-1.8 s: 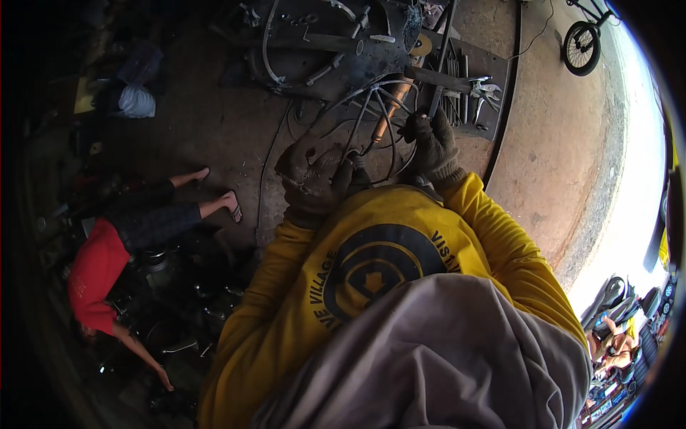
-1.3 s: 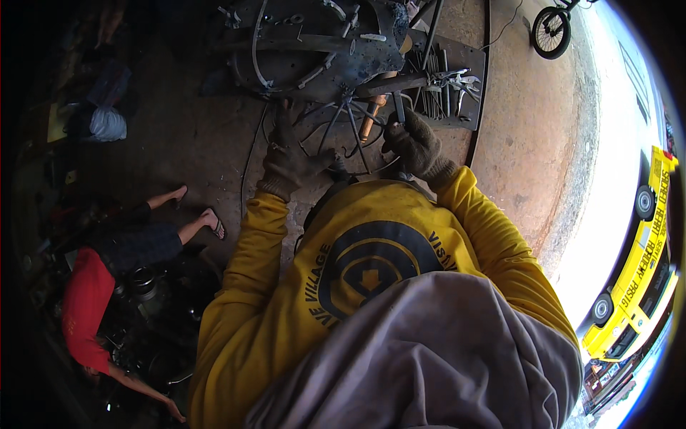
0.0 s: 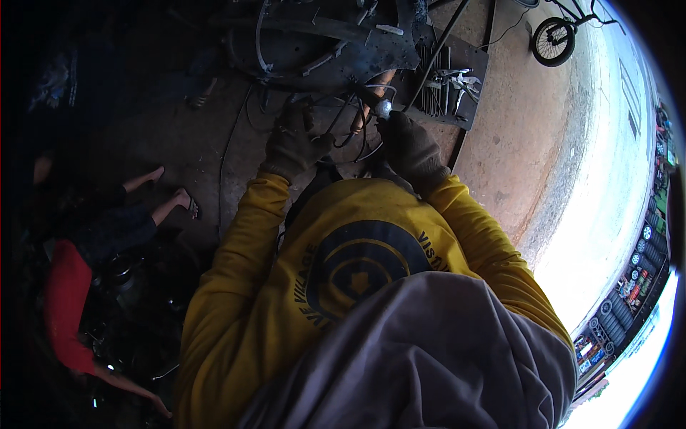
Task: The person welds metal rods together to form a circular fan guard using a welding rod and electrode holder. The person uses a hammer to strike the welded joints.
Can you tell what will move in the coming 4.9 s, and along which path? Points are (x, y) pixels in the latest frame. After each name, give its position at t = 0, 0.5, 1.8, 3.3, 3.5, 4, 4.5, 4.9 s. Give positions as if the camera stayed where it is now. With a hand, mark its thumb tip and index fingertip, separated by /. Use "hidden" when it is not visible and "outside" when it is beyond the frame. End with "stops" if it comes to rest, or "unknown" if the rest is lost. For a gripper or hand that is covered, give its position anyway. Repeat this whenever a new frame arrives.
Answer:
metal chipping hammer: (378, 107) (388, 113) (392, 82) (407, 75) (406, 75) (409, 77) (423, 72) (462, 100)
left hand: (330, 137)/(310, 101) (329, 138)/(309, 101) (333, 139)/(312, 106) (333, 141)/(313, 111) (334, 141)/(313, 111) (335, 140)/(314, 110) (334, 141)/(312, 110) (318, 140)/(288, 101)
right hand: (381, 133)/(384, 119) (389, 128)/(389, 116) (394, 114)/(384, 110) (388, 116)/(384, 112) (388, 121)/(386, 114) (391, 116)/(391, 110) (413, 105)/(405, 106) (444, 120)/(431, 122)

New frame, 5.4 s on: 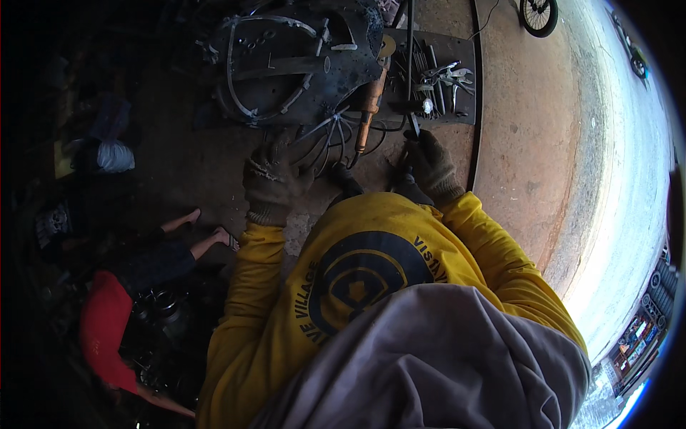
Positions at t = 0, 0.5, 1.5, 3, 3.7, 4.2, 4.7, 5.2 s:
domed wire fan guard: (315, 142) (321, 146) (329, 148) stops
metal chipping hammer: (412, 113) (366, 113) (354, 105) (367, 104) stops
right hand: (411, 144)/(408, 139) (371, 144)/(376, 130) (369, 134)/(369, 122) (371, 136)/(372, 128) (373, 137)/(373, 130) (369, 131)/(376, 123) (369, 134)/(374, 129) (368, 137)/(373, 129)

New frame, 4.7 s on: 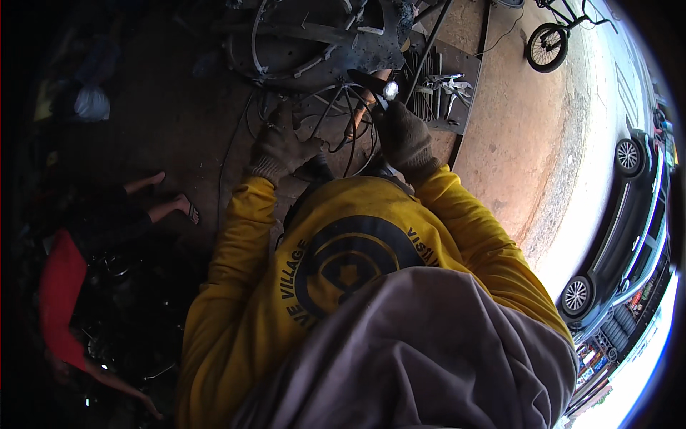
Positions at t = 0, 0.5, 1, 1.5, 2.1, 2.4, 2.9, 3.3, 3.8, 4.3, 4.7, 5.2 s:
metal chipping hammer: (376, 90) (379, 93) (428, 84) (424, 96) (387, 89) (380, 79) (369, 76) (377, 70) (371, 73) (368, 75) (391, 52) (385, 63)
left hand: (316, 142)/(289, 100) (317, 139)/(292, 104) (307, 144)/(278, 107) (305, 143)/(282, 112) (318, 134)/(294, 106) (322, 137)/(301, 108) (325, 139)/(307, 117) (326, 138)/(306, 113) (326, 136)/(306, 107) (324, 135)/(306, 104) (327, 138)/(307, 111) (325, 138)/(307, 112)
right hand: (374, 119)/(378, 115) (372, 121)/(377, 115) (410, 115)/(408, 115) (407, 133)/(404, 126) (385, 143)/(380, 124) (387, 129)/(380, 111) (388, 123)/(378, 102) (391, 122)/(377, 101) (395, 128)/(380, 103) (393, 122)/(379, 102) (395, 104)/(382, 86) (397, 121)/(384, 100)

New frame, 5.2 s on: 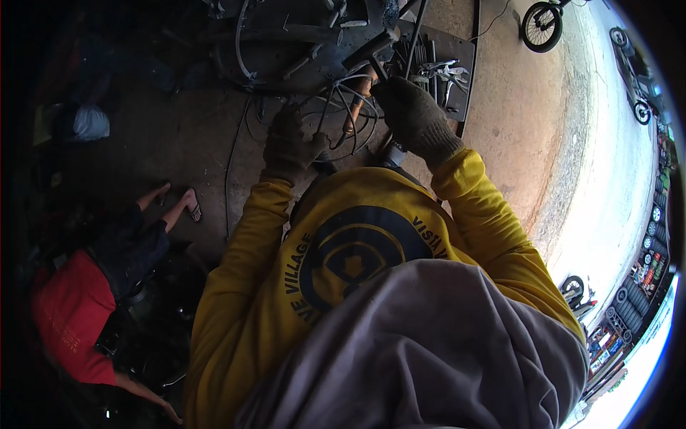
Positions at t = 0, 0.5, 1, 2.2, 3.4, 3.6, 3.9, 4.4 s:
domed wire fan guard: (329, 116) (327, 115) (327, 115) (340, 119) (344, 112) (323, 106) (298, 105) (295, 95)
metal chipping hammer: (373, 56) (372, 54) (363, 60) (456, 63) (441, 49) (428, 42) (411, 37) (403, 37)
left hand: (322, 136)/(301, 112) (322, 135)/(299, 111) (321, 134)/(297, 105) (302, 146)/(271, 101) (298, 143)/(267, 81) (287, 143)/(235, 88) (269, 145)/(201, 94) (269, 147)/(204, 93)
right hand: (391, 113)/(376, 93) (384, 106)/(369, 89) (384, 112)/(369, 92) (443, 93)/(430, 86) (434, 78)/(421, 73) (423, 71)/(411, 70) (407, 67)/(394, 66) (399, 66)/(393, 65)

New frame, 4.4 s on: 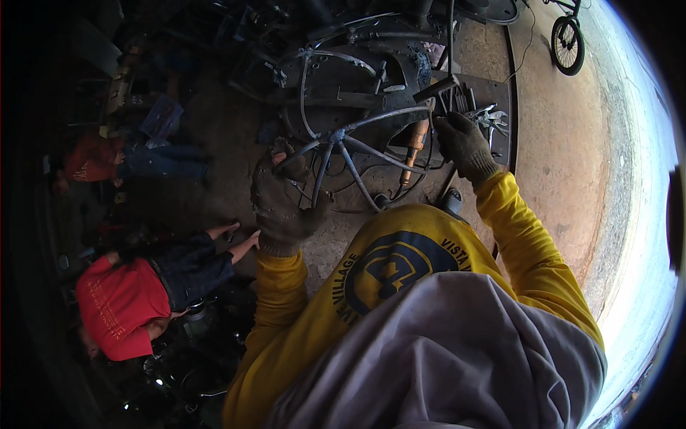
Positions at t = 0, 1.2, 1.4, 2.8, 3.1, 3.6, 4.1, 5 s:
domed wire fan guard: (352, 156) (307, 149) (315, 142) (394, 151) (381, 154) (370, 153) (373, 153) (368, 144)
metal chipping hammer: (437, 94) (367, 24) hidden hidden hidden hidden hidden hidden
left hand: (332, 196)/(281, 151) (255, 196)/(244, 168) (259, 194)/(243, 161) (319, 165)/(313, 134) (313, 168)/(285, 137) (294, 182)/(270, 143) (313, 185)/(257, 134) (295, 168)/(295, 140)
right hand: (437, 122)/(433, 121) (377, 22)/(384, 16) (415, 20)/(406, 21) (455, 86)/(422, 76) (492, 100)/(458, 92) (478, 166)/(458, 143) (483, 171)/(458, 143) (447, 169)/(440, 109)

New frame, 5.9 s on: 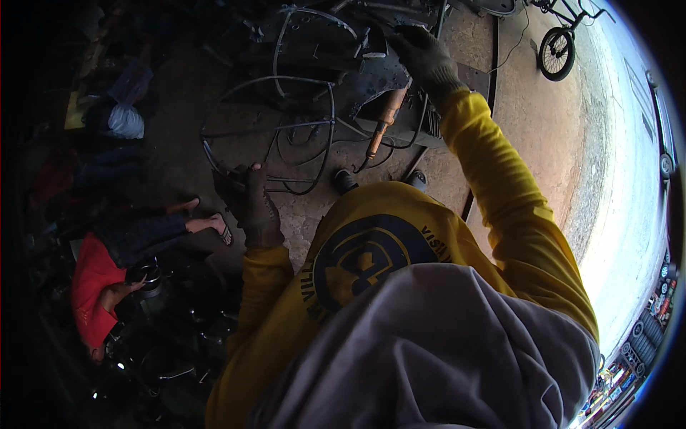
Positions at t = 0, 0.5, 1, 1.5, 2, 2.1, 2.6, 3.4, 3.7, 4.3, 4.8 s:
domed wire fan guard: (270, 135) (312, 140) (304, 128) (303, 117) (304, 119) (304, 119) (303, 118) (293, 116) (296, 115) (278, 111) (274, 103)
metal chipping hammer: hidden hidden hidden (396, 111) (383, 108) (380, 109) (378, 108) (434, 95) (429, 90) hidden hidden
left hand: (255, 170)/(227, 163) (309, 164)/(274, 162) (309, 150)/(263, 154) (313, 137)/(255, 141) (319, 140)/(260, 145) (318, 140)/(259, 146) (315, 139)/(257, 145) (269, 164)/(257, 153) (268, 165)/(253, 151) (218, 224)/(226, 154) (213, 142)/(211, 126)
right hand: (389, 42)/(392, 33) (387, 20)/(393, 19) (418, 24)/(421, 17) (403, 136)/(399, 128) (384, 132)/(386, 129) (384, 133)/(386, 131) (383, 134)/(385, 128) (421, 119)/(420, 126) (419, 116)/(417, 119) (380, 26)/(384, 20) (396, 39)/(365, 39)

